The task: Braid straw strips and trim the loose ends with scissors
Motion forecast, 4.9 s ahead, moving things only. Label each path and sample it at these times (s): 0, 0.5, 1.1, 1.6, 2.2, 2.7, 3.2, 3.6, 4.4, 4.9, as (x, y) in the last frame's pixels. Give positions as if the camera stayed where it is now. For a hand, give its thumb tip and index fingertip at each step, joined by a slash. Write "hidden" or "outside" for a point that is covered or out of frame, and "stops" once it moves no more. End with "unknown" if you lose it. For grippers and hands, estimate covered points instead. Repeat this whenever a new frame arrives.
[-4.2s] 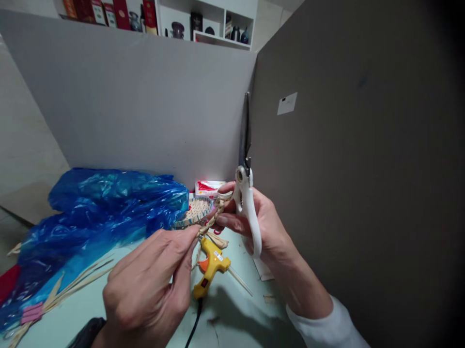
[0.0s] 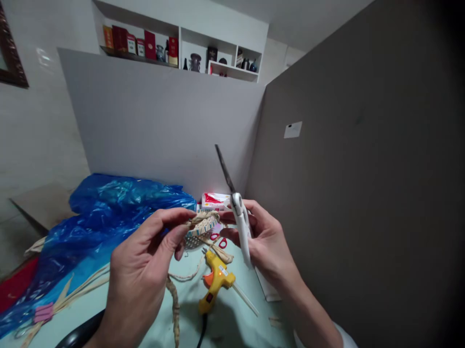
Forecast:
white-handled scissors: (237, 202) (261, 190) (252, 193) (255, 192) (257, 190) (224, 229) (228, 227) (226, 224) (244, 197) (269, 195)
braided straw rope: (188, 225) (206, 234) (218, 249) (215, 241) (214, 239) (185, 215) (181, 234) (179, 226) (193, 228) (217, 239)
left hand: (186, 223)/(190, 218) (203, 232)/(205, 240) (220, 249)/(214, 252) (216, 243)/(216, 264) (221, 245)/(220, 251) (188, 233)/(185, 228) (184, 230)/(184, 220) (187, 226)/(188, 222) (193, 231)/(195, 228) (216, 249)/(222, 243)
right hand: (219, 230)/(227, 210) (236, 222)/(243, 208) (234, 222)/(240, 209) (236, 223)/(244, 209) (237, 215)/(248, 207) (253, 242)/(231, 215) (261, 232)/(233, 210) (260, 229)/(232, 208) (223, 226)/(227, 204) (243, 206)/(248, 204)

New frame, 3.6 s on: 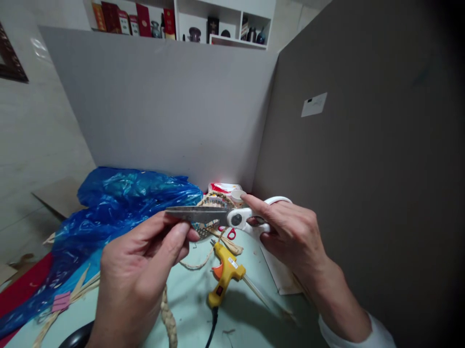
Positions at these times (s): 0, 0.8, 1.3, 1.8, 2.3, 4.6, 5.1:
white-handled scissors: (235, 218) (256, 189) (287, 186) (288, 181) (289, 180) (228, 223) (231, 224)
braided straw rope: (182, 224) (198, 225) (225, 236) (229, 241) (235, 248) (172, 223) (174, 220)
left hand: (190, 224)/(191, 218) (198, 229)/(200, 224) (225, 247)/(231, 240) (227, 246)/(227, 243) (231, 250)/(231, 254) (181, 229)/(189, 225) unknown
right hand: (273, 223)/(242, 200) (232, 223)/(236, 197) (255, 199)/(260, 195) (254, 205)/(264, 199) (253, 205)/(264, 199) (257, 244)/(230, 209) (270, 248)/(233, 212)

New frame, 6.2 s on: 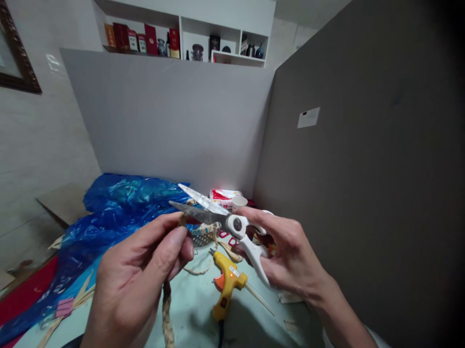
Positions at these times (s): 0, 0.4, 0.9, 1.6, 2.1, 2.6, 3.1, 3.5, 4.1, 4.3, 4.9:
white-handled scissors: (235, 224) (233, 231) (233, 229) (233, 231) (237, 228) (236, 229) (232, 225) (234, 229) (234, 228) (234, 228) (260, 199)
braided straw rope: (182, 221) (180, 259) (183, 268) (175, 268) (176, 267) (175, 274) (177, 226) (169, 276) (170, 275) (170, 275) (198, 231)
left hand: (187, 231)/(184, 223) (193, 237)/(189, 207) (202, 236)/(199, 212) (196, 229)/(191, 196) (193, 232)/(186, 208) (195, 234)/(185, 208) (184, 231)/(181, 202) (187, 232)/(182, 203) (192, 228)/(190, 208) (191, 232)/(189, 206) (198, 234)/(206, 226)
right hand: (247, 245)/(233, 222) (260, 242)/(238, 211) (256, 239)/(237, 209) (261, 243)/(234, 211) (265, 240)/(239, 209) (259, 234)/(240, 209) (246, 233)/(230, 215) (258, 237)/(234, 211) (258, 238)/(235, 209) (260, 240)/(236, 210) (241, 227)/(245, 207)

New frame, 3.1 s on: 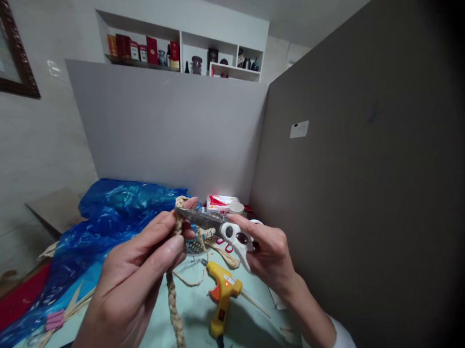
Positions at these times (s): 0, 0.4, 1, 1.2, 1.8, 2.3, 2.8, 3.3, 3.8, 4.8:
white-handled scissors: (228, 231) (230, 234) (230, 234) (230, 233) (254, 206) (260, 201) (260, 200) (241, 209) (259, 199) (221, 242)
braided straw rope: (177, 232) (169, 279) (170, 278) (170, 278) (197, 236) (210, 243) (209, 246) (219, 246) (206, 243) (185, 257)
left hand: (184, 236)/(181, 208) (186, 237)/(182, 209) (191, 233)/(190, 214) (190, 237)/(188, 212) (197, 239)/(203, 231) (217, 246)/(214, 255) (216, 247)/(212, 233) (222, 250)/(216, 231) (213, 241)/(206, 238) (185, 235)/(172, 222)
right hand: (242, 239)/(226, 221) (254, 242)/(230, 217) (254, 244)/(231, 215) (256, 245)/(232, 216) (237, 233)/(241, 214) (233, 243)/(239, 215) (233, 243)/(243, 217) (218, 256)/(235, 225) (233, 241)/(248, 221) (238, 244)/(224, 223)

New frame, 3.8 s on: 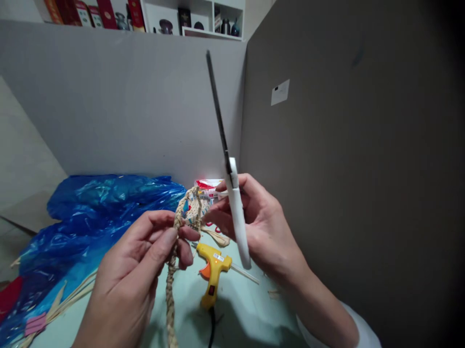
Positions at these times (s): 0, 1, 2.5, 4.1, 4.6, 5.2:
white-handled scissors: (231, 171) (199, 224) (244, 169) (211, 215) (220, 190) (252, 167)
braided straw rope: (177, 227) (145, 246) (197, 229) (125, 226) (150, 216) (191, 227)
left hand: (182, 224)/(179, 222) (142, 222)/(127, 210) (202, 238)/(205, 234) (138, 226)/(140, 218) (149, 222)/(156, 216) (184, 228)/(187, 232)
right hand: (203, 221)/(222, 197) (218, 223)/(200, 204) (206, 208)/(222, 190) (250, 220)/(214, 198) (207, 216)/(210, 202) (226, 188)/(231, 180)

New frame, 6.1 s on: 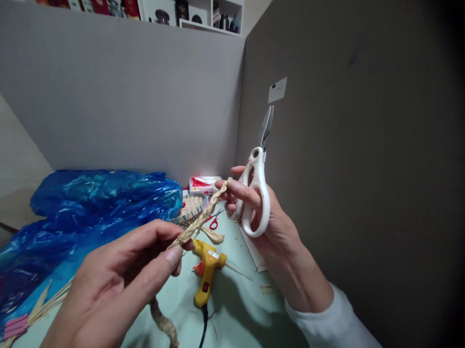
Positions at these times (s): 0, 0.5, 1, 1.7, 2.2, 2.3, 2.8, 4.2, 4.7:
white-handled scissors: (256, 159) (245, 164) (216, 219) (218, 215) (219, 209) (223, 209) (218, 213) (218, 207) (226, 170)
braided straw rope: (186, 235) (178, 234) (132, 215) (93, 239) (84, 232) (83, 235) (81, 242) (82, 237) (127, 235)
right hand: (228, 180)/(235, 172) (221, 183)/(227, 179) (262, 236)/(213, 203) (268, 219)/(215, 191) (265, 215)/(218, 185) (266, 217)/(218, 184) (265, 217)/(212, 189) (259, 210)/(213, 187) (198, 211)/(205, 182)

